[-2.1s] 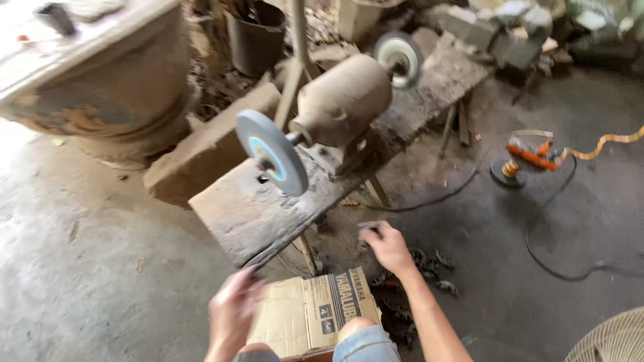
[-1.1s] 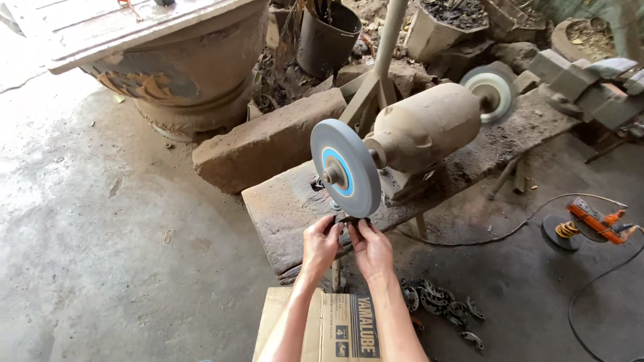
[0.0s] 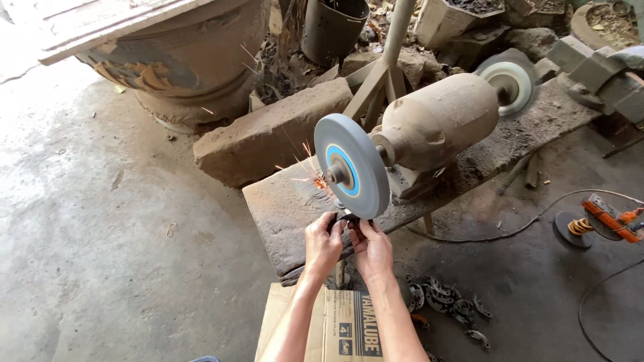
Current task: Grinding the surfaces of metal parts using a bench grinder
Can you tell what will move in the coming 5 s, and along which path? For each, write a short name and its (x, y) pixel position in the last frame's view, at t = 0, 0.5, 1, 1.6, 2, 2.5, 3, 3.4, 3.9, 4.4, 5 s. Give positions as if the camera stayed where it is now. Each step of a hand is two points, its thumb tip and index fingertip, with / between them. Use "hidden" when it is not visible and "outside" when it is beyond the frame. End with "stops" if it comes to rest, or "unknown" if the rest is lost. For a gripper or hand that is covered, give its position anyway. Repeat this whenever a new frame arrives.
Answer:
left hand: (343, 220)/(342, 221) (346, 221)/(343, 222) (349, 221)/(348, 223) (353, 224)/(351, 224) (352, 222)/(353, 222) (334, 229)/(332, 221) (333, 231)/(336, 228) (336, 233)/(336, 232) (333, 232)/(333, 226) (347, 229)/(347, 225) (333, 229)/(332, 223)
right hand: (363, 216)/(362, 216) (364, 215)/(364, 213) (371, 215)/(370, 214) (373, 214)/(373, 213) (373, 216)/(373, 215) (352, 217)/(352, 214) (352, 217)/(351, 216) (352, 217)/(350, 216) (349, 216)/(347, 214) (363, 213)/(363, 215) (347, 212)/(347, 216)

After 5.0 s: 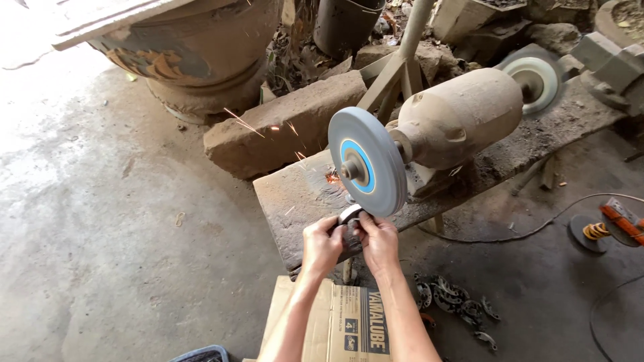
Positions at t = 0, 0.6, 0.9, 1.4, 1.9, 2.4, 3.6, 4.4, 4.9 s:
left hand: (344, 227)/(344, 221) (347, 230)/(347, 223) (347, 230)/(347, 225) (347, 228)/(347, 222) (349, 230)/(349, 223) (342, 229)/(343, 222) (343, 226)/(344, 220) (330, 229)/(330, 222) (353, 230)/(354, 228)

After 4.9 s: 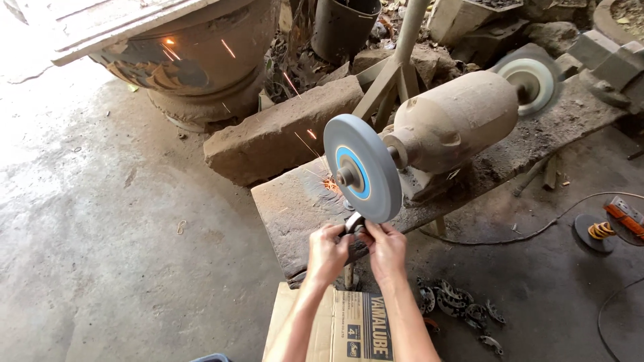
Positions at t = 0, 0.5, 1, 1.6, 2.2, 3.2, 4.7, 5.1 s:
curved metal clutch shoe: (353, 222) (355, 222) (349, 222) (349, 220) (339, 218) (356, 221) (366, 224) (369, 224)
left hand: (351, 236)/(352, 234) (353, 233)/(355, 228) (343, 235)/(344, 229) (343, 234)/(343, 230) (328, 233)/(326, 228) (354, 228)/(354, 225) (364, 227)/(364, 224) (367, 227)/(367, 224)
right hand: (367, 219)/(368, 220) (371, 219)/(371, 219) (362, 219)/(360, 221) (361, 218)/(360, 221) (349, 219)/(347, 217) (375, 218)/(374, 216) (385, 215)/(386, 215) (389, 215)/(390, 214)

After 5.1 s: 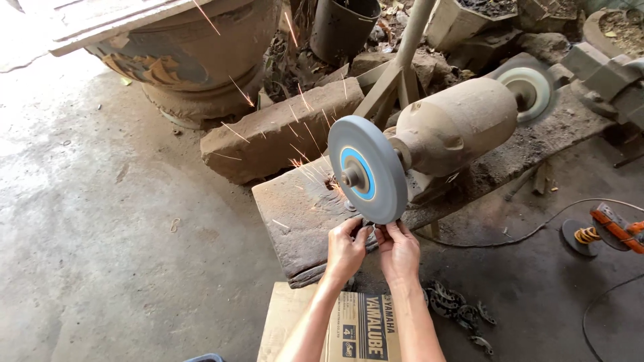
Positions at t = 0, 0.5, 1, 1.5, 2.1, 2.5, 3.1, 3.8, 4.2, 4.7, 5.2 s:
curved metal clutch shoe: (370, 224) (349, 224) (353, 222) (346, 221) (354, 222) (351, 222) (347, 220) stops
left hand: (369, 228)/(369, 225) (339, 234)/(339, 228) (348, 235)/(350, 231) (336, 233)/(336, 225) (350, 235)/(350, 231) (347, 233)/(347, 227) (341, 235)/(340, 232) (335, 238)/(334, 233) (342, 236)/(341, 226) (340, 234)/(339, 227) (334, 237)/(333, 227)
right hand: (389, 216)/(390, 215) (357, 221)/(355, 220) (366, 220)/(366, 218) (355, 220)/(353, 218) (366, 220)/(364, 218) (363, 220)/(360, 219) (357, 221)/(356, 222) (353, 222)/(352, 223) (358, 220)/(356, 222) (356, 219)/(353, 221) (353, 222)/(350, 222)

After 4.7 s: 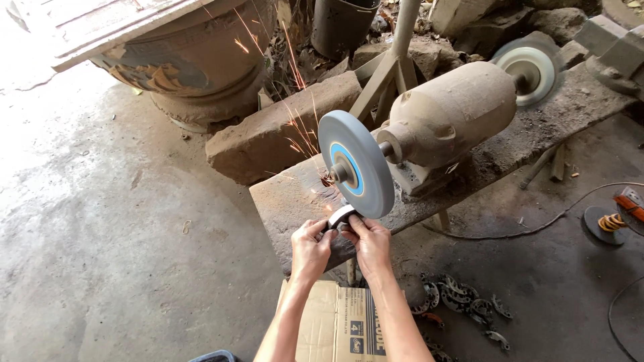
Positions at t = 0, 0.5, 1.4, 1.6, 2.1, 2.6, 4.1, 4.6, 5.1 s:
curved metal clutch shoe: (340, 216) (338, 219) (341, 221) (353, 222) (370, 221) (349, 225) (346, 219) (294, 272) (279, 303)
left hand: (335, 230)/(334, 223) (329, 234)/(328, 224) (331, 233)/(329, 226) (342, 231)/(343, 226) (355, 219)/(356, 223) (347, 239)/(351, 242) (333, 231)/(332, 221) (295, 303)/(300, 283) (284, 333)/(287, 311)
right hand: (351, 214)/(349, 216) (348, 218)/(346, 218) (350, 221)/(349, 218) (365, 224)/(364, 223) (380, 223)/(378, 225) (359, 218)/(360, 216) (359, 219)/(360, 218) (298, 259)/(297, 264) (280, 290)/(284, 296)

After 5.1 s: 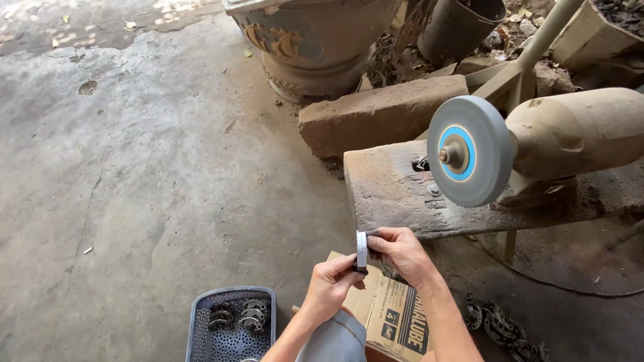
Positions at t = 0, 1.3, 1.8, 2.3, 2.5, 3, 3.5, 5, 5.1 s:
curved metal clutch shoe: (361, 250) (430, 207) (426, 205) (421, 204) (427, 205) (433, 203) (420, 203) (331, 259) (314, 271)
left hand: (359, 276)/(367, 259) (420, 219)/(423, 221) (415, 216)/(417, 212) (408, 212)/(410, 206) (417, 212)/(417, 205) (431, 211)/(432, 209) (408, 212)/(411, 205) (329, 285)/(335, 271) (312, 299)/(318, 284)
right hand: (365, 239)/(366, 246) (444, 206)/(444, 207) (438, 205)/(436, 205) (429, 206)/(428, 205) (438, 208)/(436, 207) (450, 206)/(448, 205) (429, 205)/(428, 204) (350, 249)/(346, 251) (348, 267)/(346, 270)

